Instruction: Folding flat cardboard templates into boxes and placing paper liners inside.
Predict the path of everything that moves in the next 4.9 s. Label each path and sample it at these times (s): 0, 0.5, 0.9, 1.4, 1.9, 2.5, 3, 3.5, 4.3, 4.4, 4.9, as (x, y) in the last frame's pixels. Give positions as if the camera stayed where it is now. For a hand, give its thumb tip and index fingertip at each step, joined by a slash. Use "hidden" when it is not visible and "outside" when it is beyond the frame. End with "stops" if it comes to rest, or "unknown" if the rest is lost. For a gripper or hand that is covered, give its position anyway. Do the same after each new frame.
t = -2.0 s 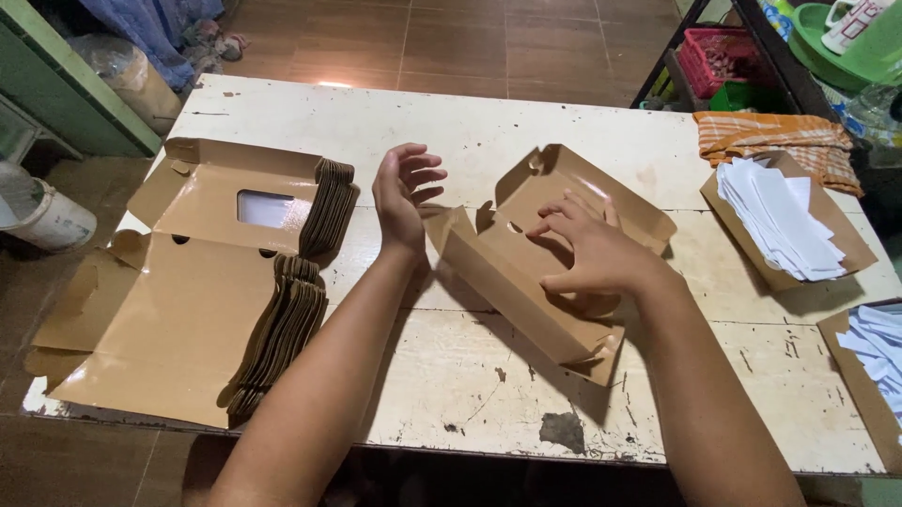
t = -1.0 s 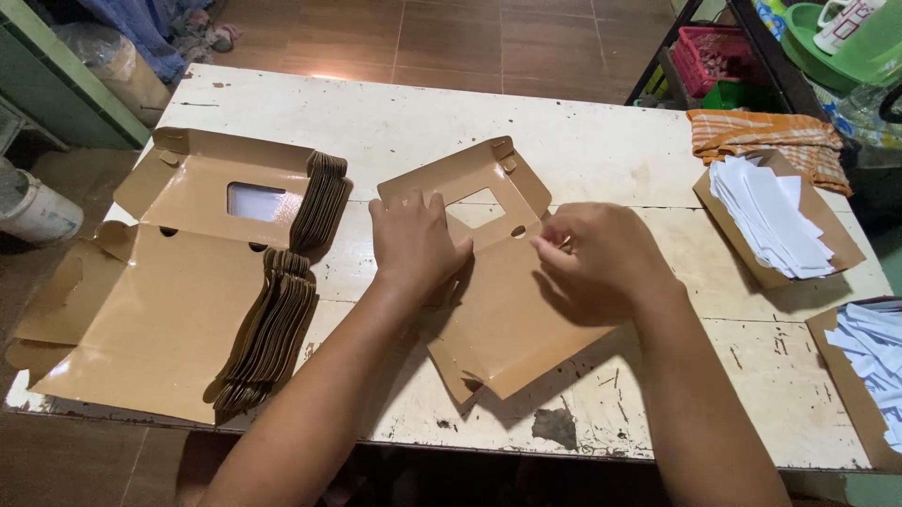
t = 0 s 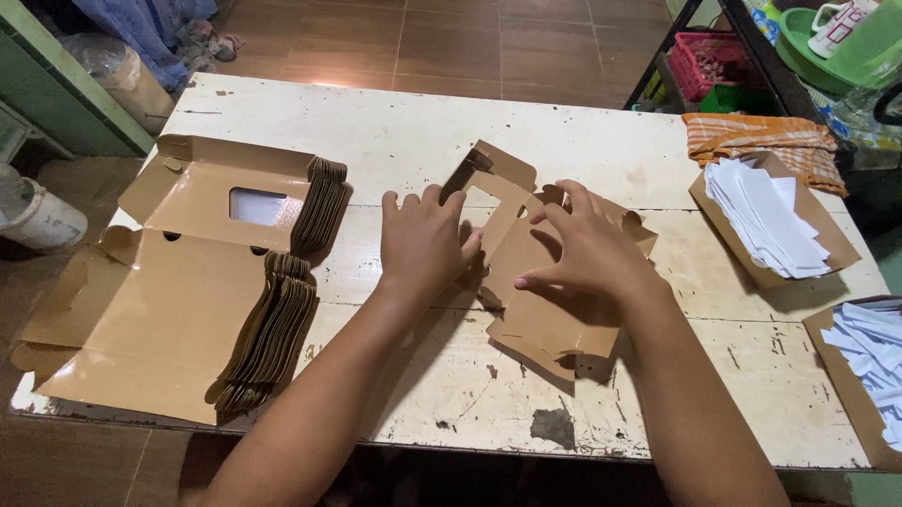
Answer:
brown cardboard box with window: (514, 253) (510, 252) (510, 251) (505, 246) (511, 226) (487, 238) (492, 235) (492, 236) (496, 238) (496, 239) (485, 235)
left hand: (475, 233)/(459, 199) (499, 282)/(438, 197) (496, 327)/(466, 222) (492, 311)/(456, 222) (478, 273)/(495, 203) (557, 200)/(563, 185) (563, 190)/(568, 177) (574, 204)/(584, 186) (585, 206)/(592, 197) (584, 206)/(593, 197) (571, 205)/(581, 187)
right hand: (516, 287)/(534, 228) (516, 256)/(547, 199) (543, 228)/(574, 188) (613, 219)/(620, 201) (606, 193)/(608, 185) (583, 201)/(579, 195) (608, 193)/(592, 183) (618, 183)/(606, 196) (596, 200)/(598, 213) (595, 202)/(600, 214) (627, 172)/(578, 160)

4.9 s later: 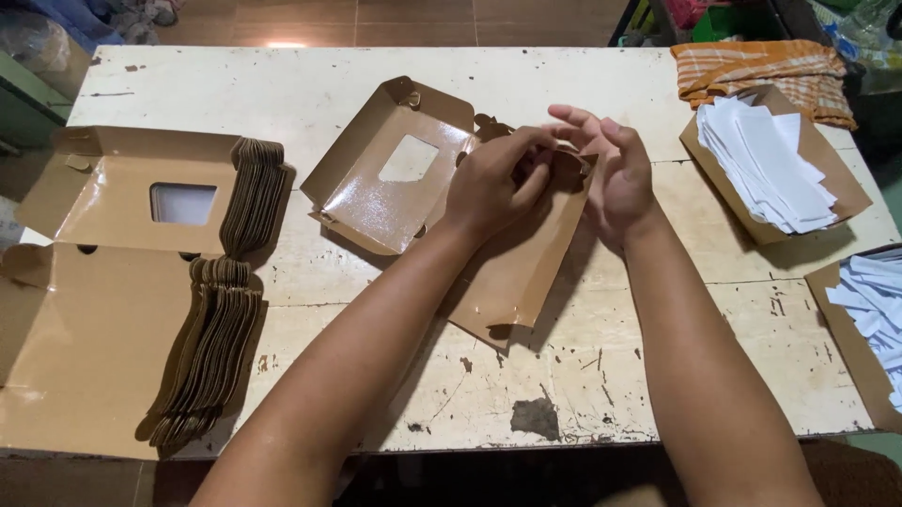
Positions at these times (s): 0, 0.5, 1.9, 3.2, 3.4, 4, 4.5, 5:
brown cardboard box with window: (448, 208) (449, 207) (443, 189) (449, 139) stops
left hand: (544, 165)/(554, 143) (543, 165)/(552, 143) (593, 183)/(616, 152) (485, 181)/(489, 171) (477, 175)/(486, 171) (489, 188)/(501, 185) (486, 185)/(496, 181) (482, 177)/(492, 170)
right hand: (605, 121)/(549, 109) (618, 143)/(533, 108) (566, 136)/(569, 140) (554, 181)/(557, 185) (556, 171)/(555, 182) (509, 177)/(547, 184) (500, 186)/(513, 132) (500, 178)/(510, 135)

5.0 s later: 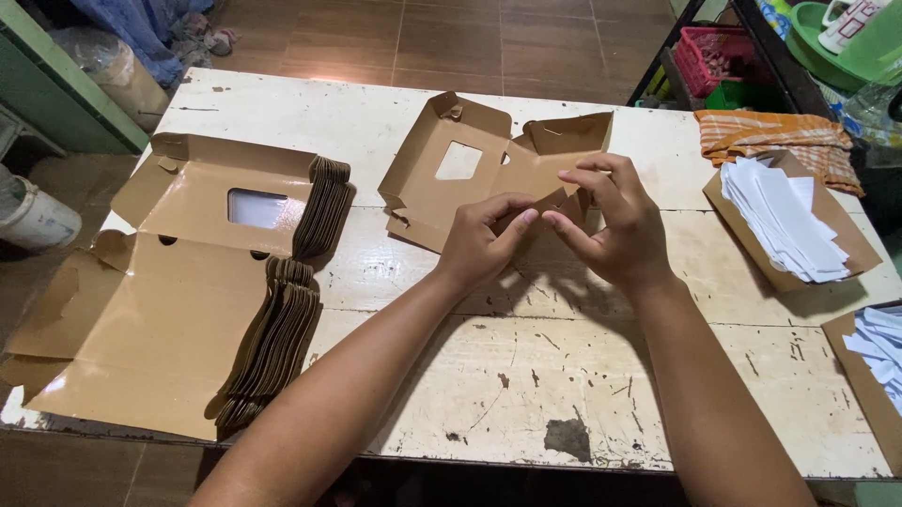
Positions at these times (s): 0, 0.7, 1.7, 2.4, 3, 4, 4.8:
brown cardboard box with window: (500, 172) (497, 170) (499, 147) (502, 154) (535, 142) (602, 204) (601, 203)
left hand: (532, 210)/(541, 204) (535, 212)/(544, 193) (542, 229)/(547, 208) (442, 152)/(479, 143) (485, 187)/(495, 161) (529, 205)/(525, 168) (517, 196)/(518, 163)
right hand: (549, 212)/(562, 175) (554, 208)/(553, 161) (569, 202)/(574, 202) (537, 256)/(553, 255) (519, 236)/(517, 223) (544, 204)/(542, 206) (539, 206)/(535, 201)

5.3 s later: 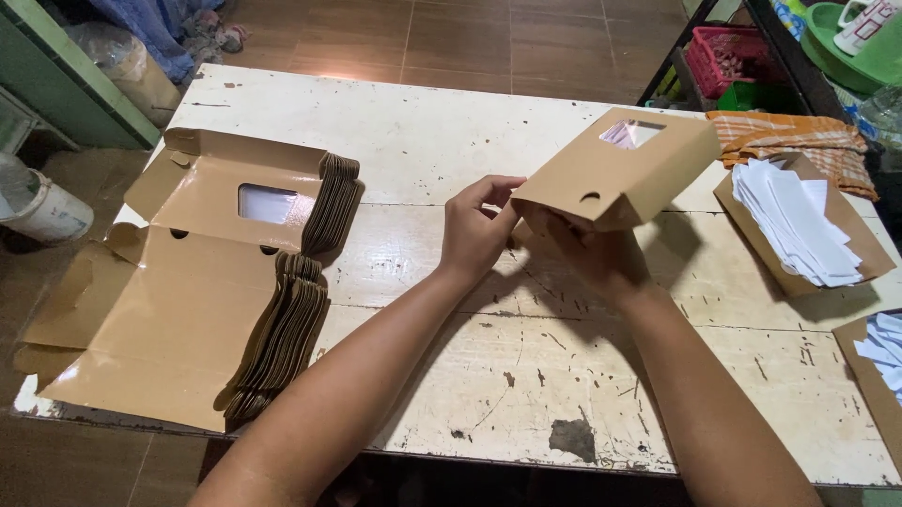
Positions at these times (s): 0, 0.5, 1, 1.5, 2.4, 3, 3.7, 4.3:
brown cardboard box with window: (609, 183) (591, 148) (556, 156) (552, 168) (503, 187) (489, 158) (498, 148) (499, 150)
left hand: (531, 195)/(528, 185) (517, 184)/(522, 205) (476, 163)/(498, 169) (461, 158)/(478, 169) (473, 171)/(388, 131) (548, 204)/(499, 121) (547, 233)/(539, 220) (549, 234)/(541, 226)
right hand: (546, 202)/(540, 194) (544, 219)/(541, 211) (570, 195)/(580, 195) (619, 171)/(596, 197) (606, 182)/(597, 167) (573, 205)/(559, 189) (551, 223)/(552, 191) (547, 228)/(547, 192)

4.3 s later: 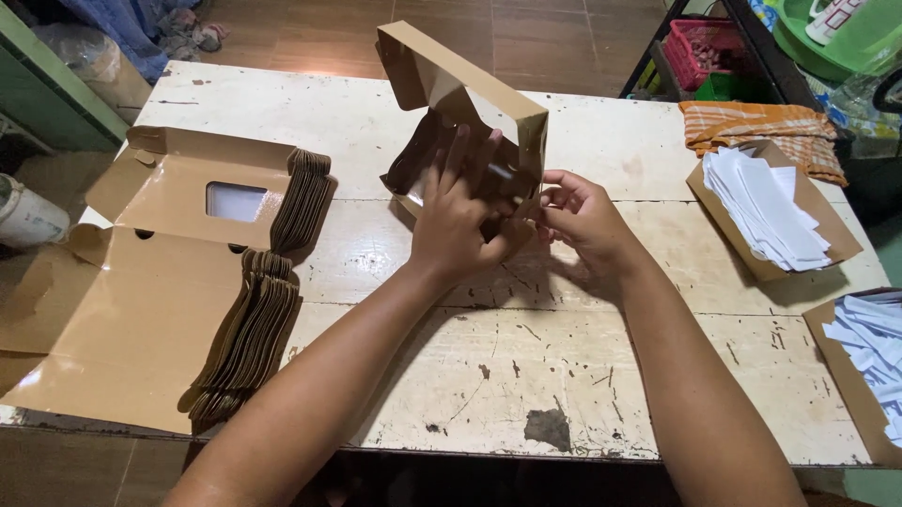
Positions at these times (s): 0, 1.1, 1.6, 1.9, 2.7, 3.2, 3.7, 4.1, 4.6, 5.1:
brown cardboard box with window: (468, 141) (524, 146) (540, 138) (505, 160) (460, 156) (456, 155) (445, 164) (499, 176) (530, 183) (568, 200)
left hand: (520, 225)/(513, 217) (534, 257)/(520, 235) (532, 245)/(520, 235) (529, 219)/(513, 178) (510, 197)/(505, 195) (503, 194)/(501, 198) (506, 204)/(504, 206) (476, 194)/(478, 156) (446, 154)/(445, 153) (491, 188)/(490, 184)
right hand: (517, 218)/(517, 182) (600, 172)/(609, 155) (627, 160)/(635, 151) (561, 187)/(565, 180) (527, 202)/(536, 195) (514, 208)/(523, 194) (511, 203)/(527, 187) (576, 179)/(609, 167) (624, 175)/(647, 129) (507, 214)/(522, 215)

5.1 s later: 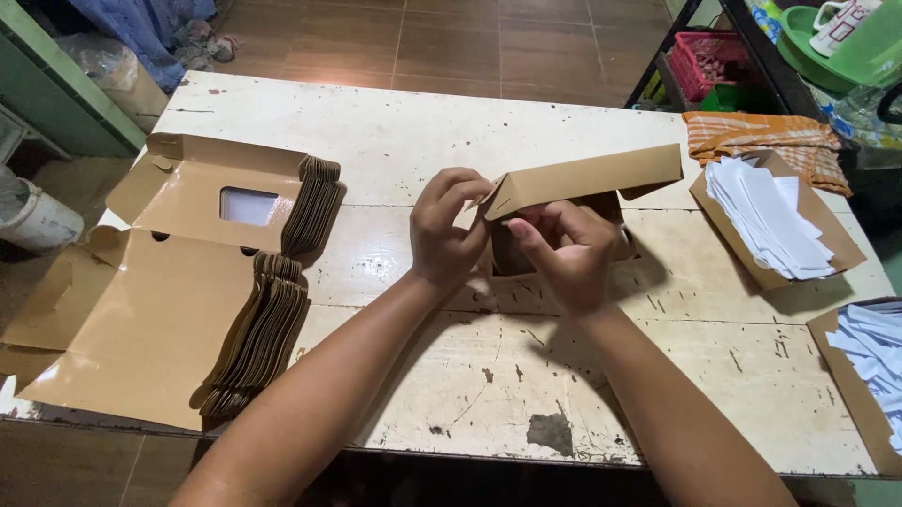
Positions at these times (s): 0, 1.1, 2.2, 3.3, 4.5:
brown cardboard box with window: (571, 208) (573, 191) (582, 193) (530, 183) (524, 205)
left hand: (496, 195)/(495, 191) (504, 205)/(501, 201) (519, 208)/(522, 194) (462, 166)/(466, 143) (473, 190)/(481, 178)
right hand: (511, 221)/(526, 222) (523, 207)/(526, 212) (525, 201)/(527, 208) (631, 142)/(660, 128) (669, 158)/(687, 111)

